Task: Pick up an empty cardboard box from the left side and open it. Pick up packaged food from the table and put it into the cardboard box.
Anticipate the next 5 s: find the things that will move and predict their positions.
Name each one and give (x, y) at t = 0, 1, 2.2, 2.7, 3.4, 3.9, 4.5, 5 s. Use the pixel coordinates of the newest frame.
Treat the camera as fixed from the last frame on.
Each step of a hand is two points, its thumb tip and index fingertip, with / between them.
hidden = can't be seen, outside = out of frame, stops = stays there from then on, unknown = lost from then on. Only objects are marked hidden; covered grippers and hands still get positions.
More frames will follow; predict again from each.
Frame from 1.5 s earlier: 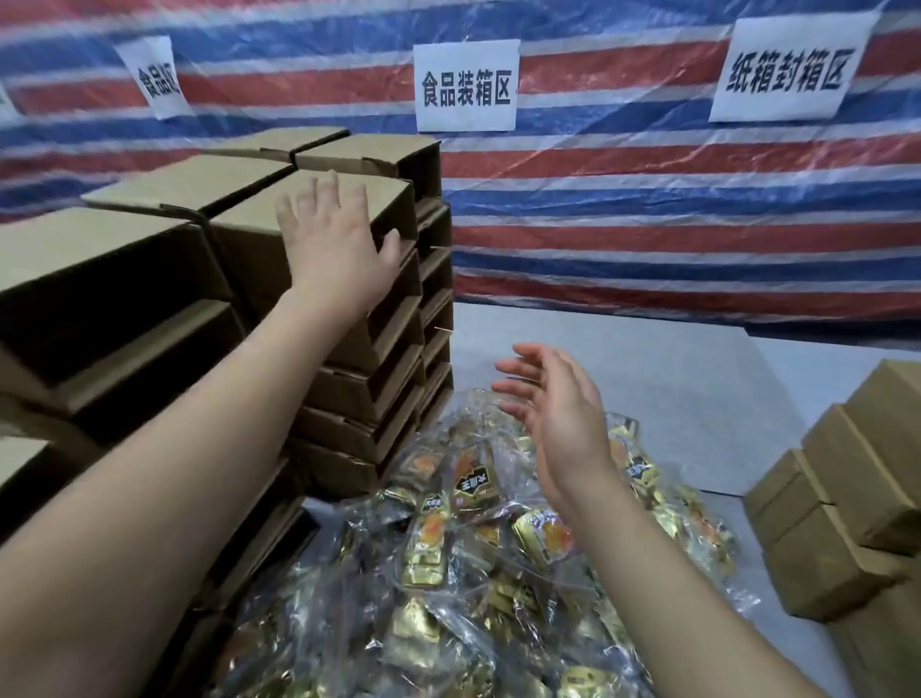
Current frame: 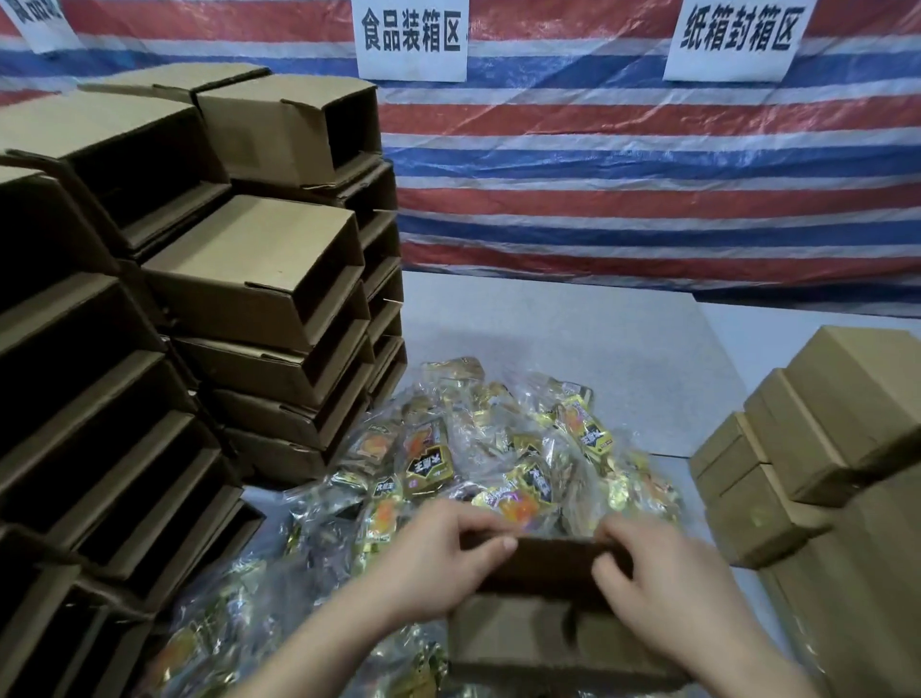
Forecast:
small open cardboard box: (561, 612) (528, 674) (558, 671) (558, 680) (553, 687) (575, 680) stops
clear bag of gold snack packets: (426, 458) (426, 458) (435, 448) (425, 466) (430, 457) (438, 456) (576, 440) (649, 483)
left hand: (514, 537)/(528, 531) (503, 593)/(512, 590) (439, 477)/(424, 465) (396, 493)/(402, 472) (474, 457)/(414, 441) (445, 483)/(438, 482) (605, 410)/(589, 396) (655, 450)/(627, 412)
right hand: (594, 553)/(607, 557) (571, 618)/(573, 625) (591, 613)/(582, 619) (559, 613)/(566, 589) (543, 628)/(558, 598) (572, 592)/(579, 574) (611, 391)/(551, 404) (643, 428)/(590, 429)

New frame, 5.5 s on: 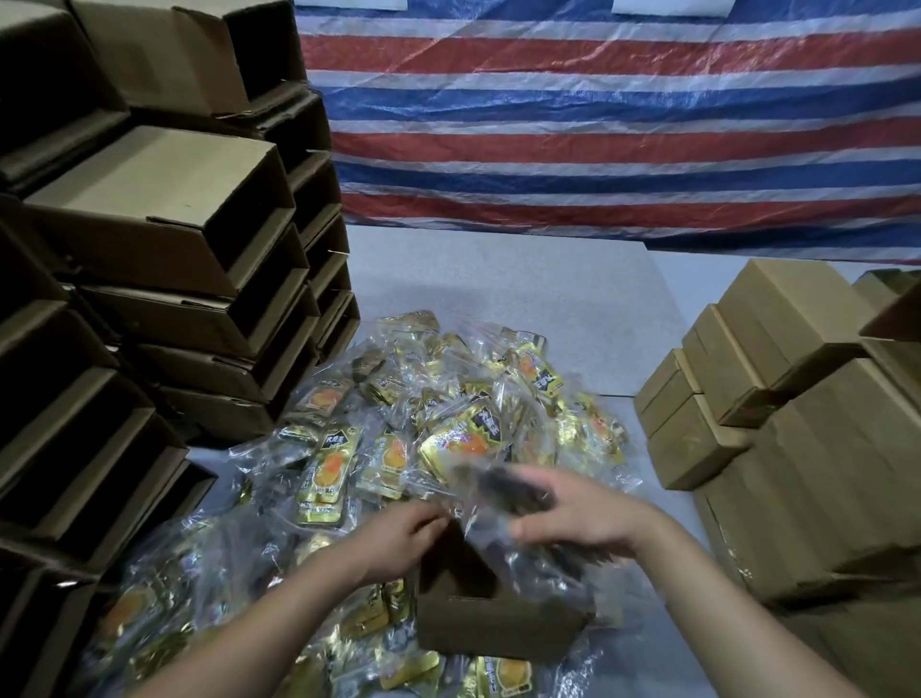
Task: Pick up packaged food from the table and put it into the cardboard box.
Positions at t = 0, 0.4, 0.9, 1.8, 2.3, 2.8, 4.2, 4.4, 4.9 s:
clear bag of gold snack packets: (518, 525) (486, 593) (464, 590) (488, 584) stops
clear bag of gold snack packets: (460, 439) (460, 439) (460, 439) (460, 439) (460, 439) (472, 420) (551, 380) (551, 391) (571, 412)
left hand: (445, 523)/(451, 537) (446, 519)/(444, 540) (450, 516)/(454, 528) (442, 528)/(448, 537) (454, 480)/(457, 493) (482, 459)/(462, 408) (530, 418)/(520, 343) (544, 411)/(522, 349) (528, 409)/(520, 385)
right hand: (498, 533)/(468, 481) (465, 594)/(444, 558) (466, 607)/(458, 573) (473, 535)/(470, 556) (529, 494)/(535, 527) (535, 495)/(539, 477) (545, 360)/(516, 347) (541, 368)/(520, 362) (544, 392)/(555, 366)

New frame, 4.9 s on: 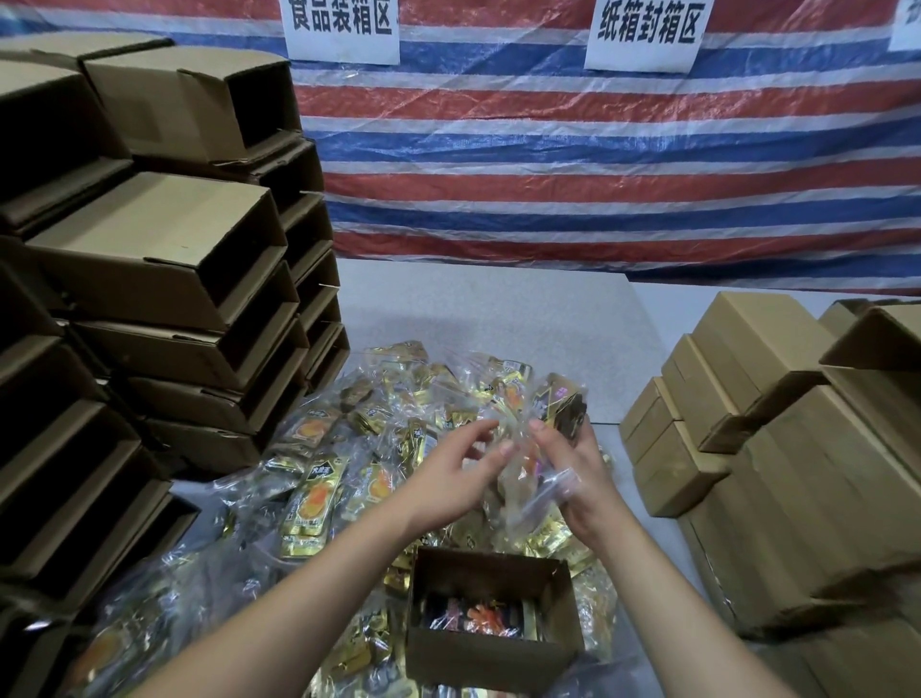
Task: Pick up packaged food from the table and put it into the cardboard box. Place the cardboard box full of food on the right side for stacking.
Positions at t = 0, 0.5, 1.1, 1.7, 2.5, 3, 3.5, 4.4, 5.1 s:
small open cardboard box: (491, 619) (477, 628) (482, 633) (484, 636) (482, 636) (490, 638) (486, 637) (490, 634) (561, 529)
clear bag of gold snack packets: (540, 446) (487, 531) (462, 598) (471, 618) (460, 619) (467, 623) (457, 623) (484, 623) (553, 512)
left hand: (513, 442)/(505, 419) (427, 549)/(437, 553) (426, 552)/(430, 564) (428, 554)/(436, 566) (426, 560)/(433, 566) (432, 564)/(440, 575) (428, 564)/(439, 571) (429, 558)/(436, 575) (516, 424)/(513, 443)
right hand: (527, 426)/(539, 401) (443, 556)/(488, 470) (454, 626)/(438, 585) (437, 601)/(439, 595) (480, 624)/(477, 643) (500, 651)/(505, 657) (448, 617)/(440, 623) (531, 594)/(533, 592) (600, 494)/(619, 511)

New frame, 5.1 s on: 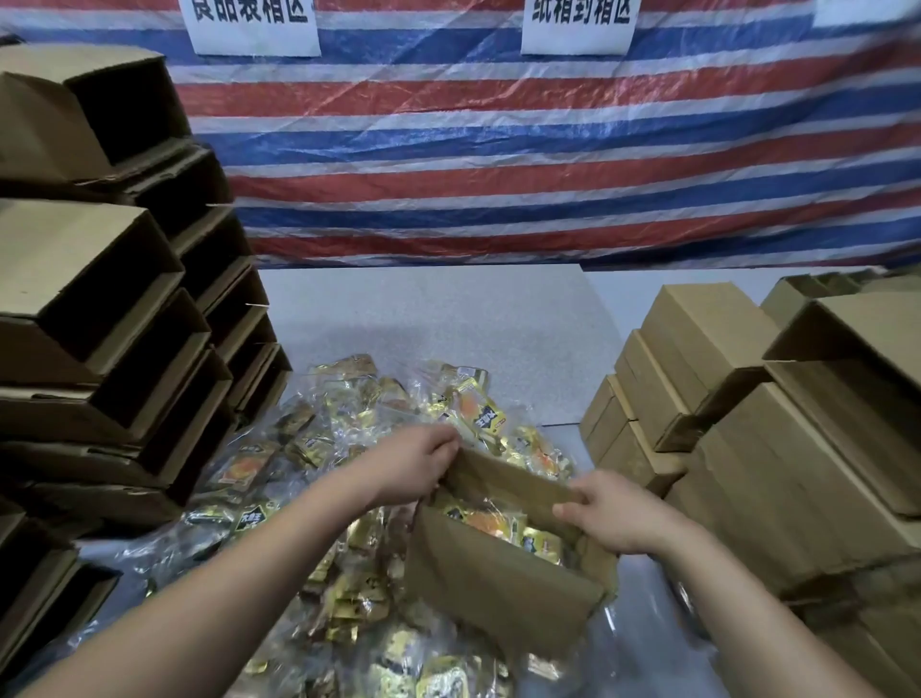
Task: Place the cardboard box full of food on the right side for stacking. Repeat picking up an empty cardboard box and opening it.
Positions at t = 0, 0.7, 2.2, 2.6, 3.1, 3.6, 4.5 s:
small open cardboard box: (511, 550) (567, 339) (555, 344) (547, 350) stops
clear bag of gold snack packets: (504, 530) (565, 343) (557, 339) stops
small open cardboard box: (79, 115) (79, 115) (79, 115) (79, 115) (79, 115) (79, 115) (100, 121)
left hand: (459, 440)/(458, 459) (468, 478)/(452, 436) (473, 471)/(455, 438) (455, 470)/(445, 430) (370, 506)/(370, 480) (228, 312)/(229, 294) (122, 94)/(46, 51)
right hand: (552, 505)/(572, 522) (601, 353)/(597, 364) (580, 360)/(595, 361) (563, 402)/(575, 392) (482, 445)/(476, 451) (396, 423)/(392, 439) (243, 189)/(255, 178)

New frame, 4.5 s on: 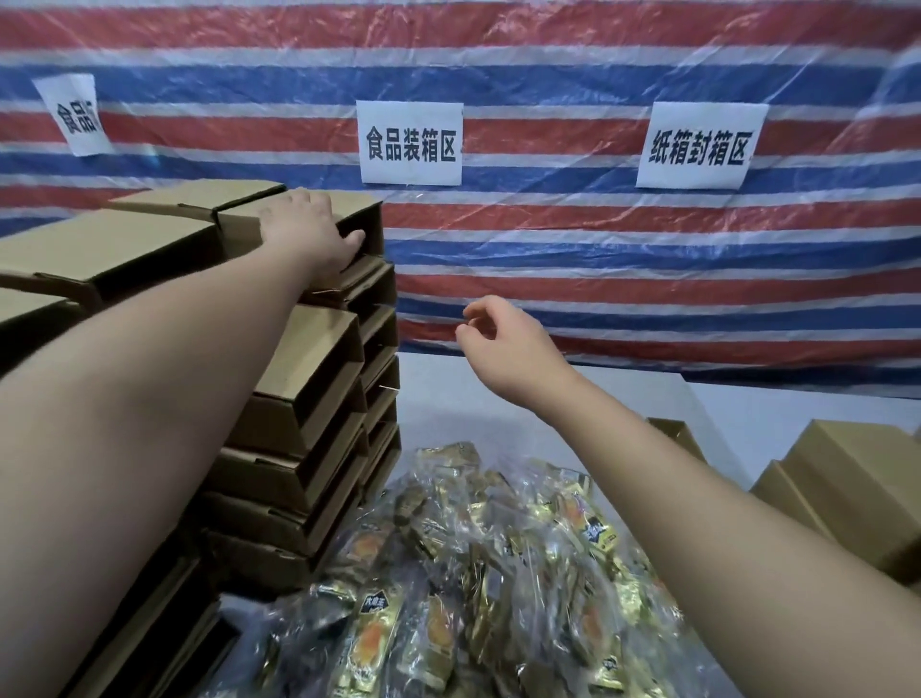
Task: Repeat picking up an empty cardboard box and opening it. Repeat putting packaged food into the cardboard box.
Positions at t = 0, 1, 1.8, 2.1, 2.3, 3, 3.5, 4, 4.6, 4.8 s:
small open cardboard box: (305, 237) (530, 322) outside outside outside outside stops
clear bag of gold snack packets: (486, 604) (486, 604) (486, 604) (486, 604) (486, 604) (487, 588) (481, 589) (479, 588) (482, 593) (481, 582)
left hand: (359, 234)/(314, 203) (478, 260)/(503, 263) (547, 684)/(546, 696) (540, 687)/outside (541, 685)/outside (496, 582)/(495, 587) (505, 608)/(472, 617) (491, 583)/(445, 561) (479, 543)/(470, 537) (471, 526)/(477, 532)
right hand: (462, 319)/(463, 307) (555, 269)/(563, 250) (595, 697)/outside outside outside (571, 681)/(597, 680) (597, 654)/(625, 693) (606, 650)/outside (625, 651)/outside (617, 638)/(640, 694)

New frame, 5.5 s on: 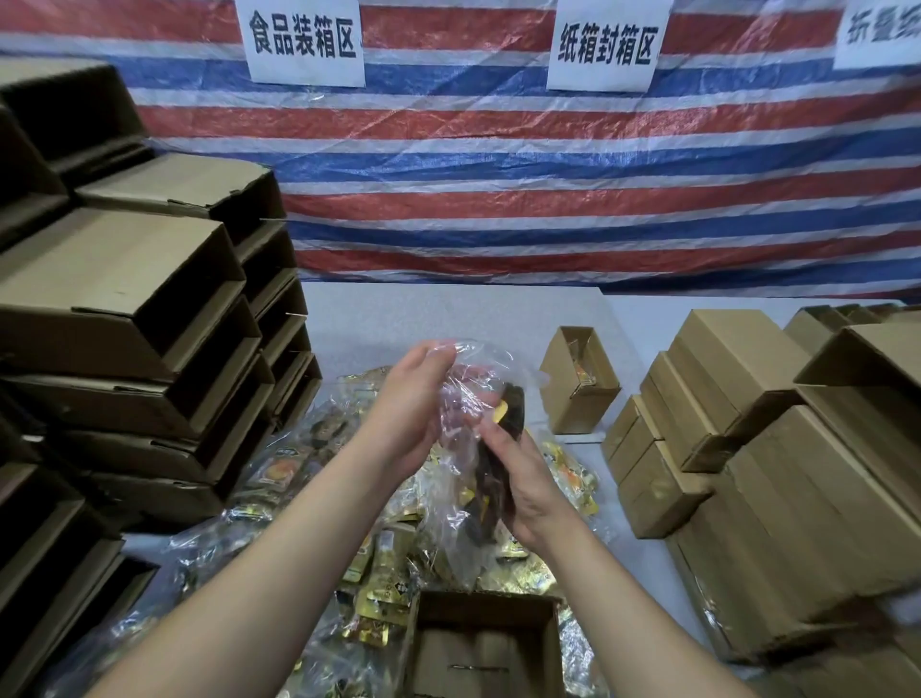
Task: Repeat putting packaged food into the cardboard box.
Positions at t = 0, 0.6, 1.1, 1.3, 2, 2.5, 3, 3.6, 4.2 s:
small open cardboard box: (482, 651) (482, 651) (475, 680) (478, 673) (480, 660) (479, 662) (473, 662) (485, 664) (481, 659)
clear bag of gold snack packets: (482, 461) (527, 482) (490, 621) (489, 648) (443, 666) (440, 669) (445, 665) (464, 659) (451, 656)
left hand: (456, 350)/(468, 352) (496, 422)/(484, 418) (434, 594)/(439, 590) (433, 582)/(437, 600) (439, 583)/(441, 588) (436, 589)/(439, 599) (430, 584)/(436, 597) (438, 587)/(444, 598) (432, 581)/(438, 587)
right hand: (469, 421)/(462, 417) (525, 427)/(490, 437) (471, 654)/(455, 598) (466, 675)/(461, 641) (458, 684)/(464, 666) (457, 677)/(440, 648) (452, 681)/(452, 643) outside (444, 659)/(456, 650)

